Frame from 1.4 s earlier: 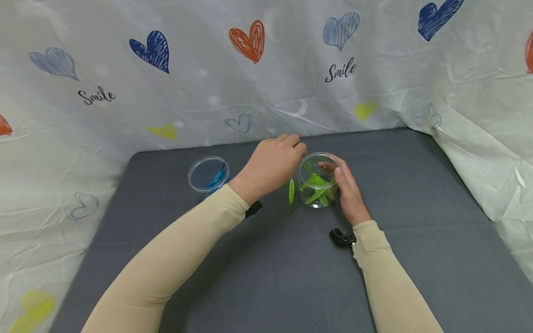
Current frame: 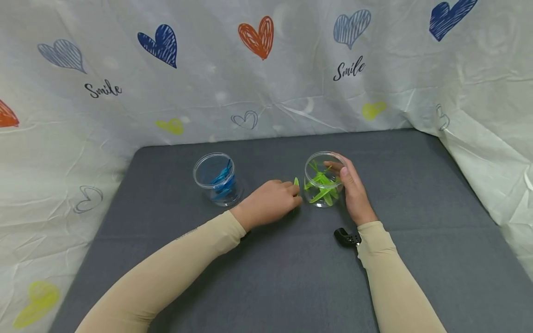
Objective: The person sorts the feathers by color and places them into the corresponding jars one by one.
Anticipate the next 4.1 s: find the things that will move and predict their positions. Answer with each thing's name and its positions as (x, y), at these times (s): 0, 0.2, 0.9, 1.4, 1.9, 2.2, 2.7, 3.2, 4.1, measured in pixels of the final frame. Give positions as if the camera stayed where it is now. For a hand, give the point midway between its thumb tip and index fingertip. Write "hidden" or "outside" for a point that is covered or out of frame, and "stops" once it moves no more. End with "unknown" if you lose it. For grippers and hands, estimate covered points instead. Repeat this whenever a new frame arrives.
green feather: (297, 185) (296, 183) hidden hidden (293, 183) (302, 177) (317, 166) (316, 177) hidden
left hand: (279, 201) (281, 203) (284, 204) (281, 198) (285, 183) (289, 160) (302, 148) (300, 160) (301, 167)

